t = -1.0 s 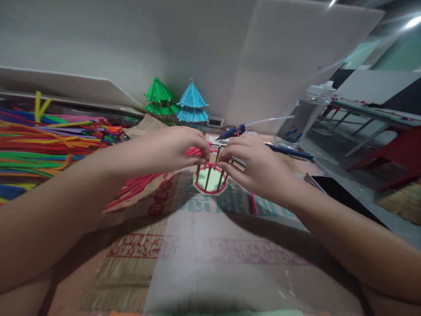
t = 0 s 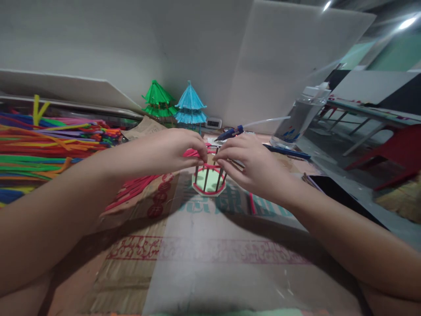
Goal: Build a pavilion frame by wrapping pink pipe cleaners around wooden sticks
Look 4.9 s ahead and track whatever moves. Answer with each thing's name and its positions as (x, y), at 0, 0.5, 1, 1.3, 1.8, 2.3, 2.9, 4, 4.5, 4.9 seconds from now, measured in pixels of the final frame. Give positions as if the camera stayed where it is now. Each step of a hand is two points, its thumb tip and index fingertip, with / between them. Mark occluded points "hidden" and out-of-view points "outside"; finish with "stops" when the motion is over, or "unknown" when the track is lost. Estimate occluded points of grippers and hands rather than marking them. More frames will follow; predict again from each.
left hand: (203, 162)/(205, 166) (204, 158)/(206, 161) (224, 170)/(219, 162) (221, 166)/(219, 159) (218, 166)/(217, 166) (220, 166)/(217, 167) (219, 165)/(215, 168) (211, 172)/(213, 167) (212, 172)/(212, 172) (213, 171)/(214, 172)
right hand: (217, 160)/(215, 167) (227, 183)/(224, 184) (216, 182)/(213, 187) (216, 182)/(217, 191) (216, 183)/(219, 193) (216, 183)/(219, 193) (217, 183)/(219, 192) (214, 156)/(213, 160) (213, 160)/(212, 167) (212, 161)/(212, 169)

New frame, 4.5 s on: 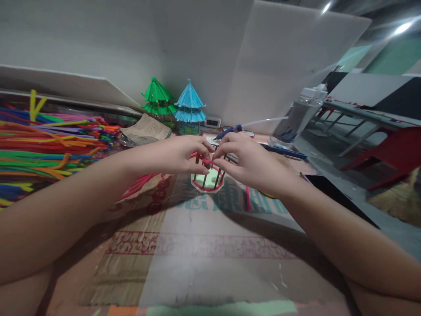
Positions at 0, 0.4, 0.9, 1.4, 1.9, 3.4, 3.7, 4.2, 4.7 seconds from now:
left hand: (210, 170)/(210, 170) (211, 169)/(212, 170) (207, 171)/(212, 163) (218, 154)/(212, 155) (222, 163)/(218, 162) (223, 164)/(218, 166) (217, 165)/(221, 160) (206, 168)/(207, 163) (216, 172)/(211, 165)
right hand: (212, 158)/(211, 165) (210, 159)/(210, 167) (228, 141)/(227, 147) (219, 182)/(215, 175) (218, 179)/(213, 181) (220, 181)/(217, 186) stops

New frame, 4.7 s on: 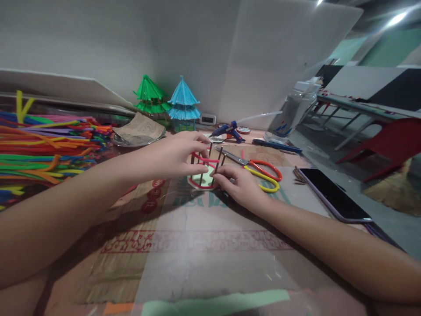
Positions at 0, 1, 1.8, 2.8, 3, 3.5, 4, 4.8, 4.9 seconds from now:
left hand: (210, 168)/(205, 162) (203, 166)/(206, 161) (207, 166)/(210, 166) (206, 169)/(205, 165) (206, 170)/(205, 163) (211, 168)/(205, 164) (215, 161)/(217, 160) (215, 162)/(213, 160) (215, 162)/(212, 161)
right hand: (213, 175)/(211, 181) (217, 155)/(211, 157) (209, 160)/(207, 163) (225, 139)/(220, 137) (226, 161)/(225, 163) (213, 173)/(211, 177) (215, 175)/(215, 184) stops

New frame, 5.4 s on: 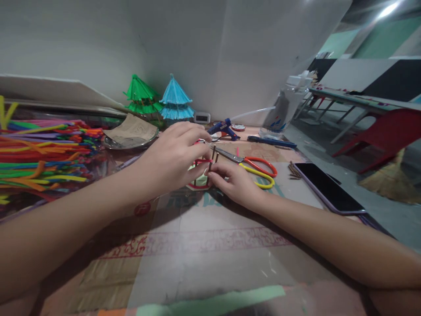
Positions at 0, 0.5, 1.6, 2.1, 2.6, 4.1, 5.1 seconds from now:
pavilion frame of wooden sticks and pink pipe cleaners on a green base: (200, 174) (200, 175) (200, 171) (198, 171) (202, 169) (198, 162) (192, 157)
scissors with red and yellow handles: (243, 162) (243, 162) (243, 162) (243, 162) (243, 162) (253, 136) (226, 161)
left hand: (208, 160)/(206, 160) (205, 158)/(204, 159) (206, 165)/(204, 120) (201, 180)/(185, 142) (196, 183)/(198, 155) (192, 176)/(189, 150) (192, 172)/(187, 155)
right hand: (208, 174)/(207, 182) (207, 174)/(208, 183) (230, 157)/(229, 161) (216, 172)/(211, 164) (215, 174)/(213, 178) (244, 148)/(246, 136) (220, 175)/(226, 167)

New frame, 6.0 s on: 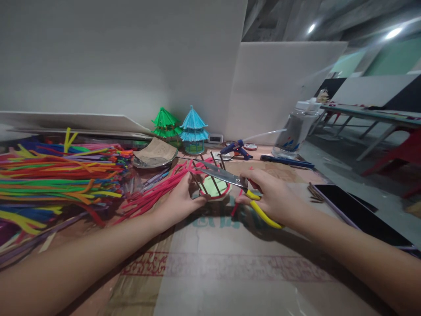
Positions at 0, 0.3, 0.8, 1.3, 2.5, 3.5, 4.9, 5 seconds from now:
pavilion frame of wooden sticks and pink pipe cleaners on a green base: (212, 181) (212, 181) (212, 181) (212, 181) (216, 188) stops
scissors with red and yellow handles: (245, 186) (245, 186) (245, 185) (245, 184) (248, 173) (250, 174) (255, 176) (255, 176)
left hand: (208, 197)/(205, 180) (209, 196)/(204, 181) (209, 195)/(204, 181) (210, 196)/(205, 180) (214, 203)/(210, 184) (211, 199)/(208, 185) (208, 200)/(216, 181) (209, 201)/(218, 180)
right hand: (233, 195)/(239, 185) (234, 195)/(240, 186) (233, 196)/(241, 187) (234, 198)/(241, 187) (253, 175)/(251, 173) (253, 176)/(251, 173) (235, 202)/(224, 179) (233, 203)/(222, 180)

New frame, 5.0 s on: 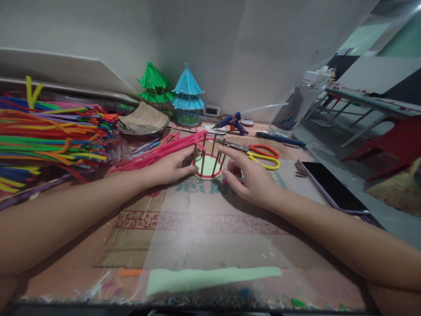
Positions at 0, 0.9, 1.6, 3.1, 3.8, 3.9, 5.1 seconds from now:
pavilion frame of wooden sticks and pink pipe cleaners on a green base: (209, 162) (209, 162) (199, 168) (215, 159) (212, 174) stops
left hand: (201, 170)/(211, 152) (201, 170)/(206, 155) (199, 162)/(196, 152) (190, 168)/(200, 166) unknown
right hand: (224, 172)/(216, 149) (225, 174)/(216, 149) (225, 163)/(221, 151) (225, 159)/(224, 147) (224, 170)/(217, 153) (222, 169)/(216, 153) (221, 165)/(217, 155)

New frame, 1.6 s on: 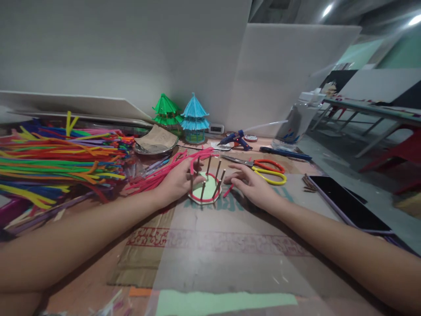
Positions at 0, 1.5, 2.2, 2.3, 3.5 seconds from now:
pavilion frame of wooden sticks and pink pipe cleaners on a green base: (205, 184) (220, 175) (218, 190) stops
left hand: (205, 178)/(202, 168) (197, 184)/(207, 182) unknown

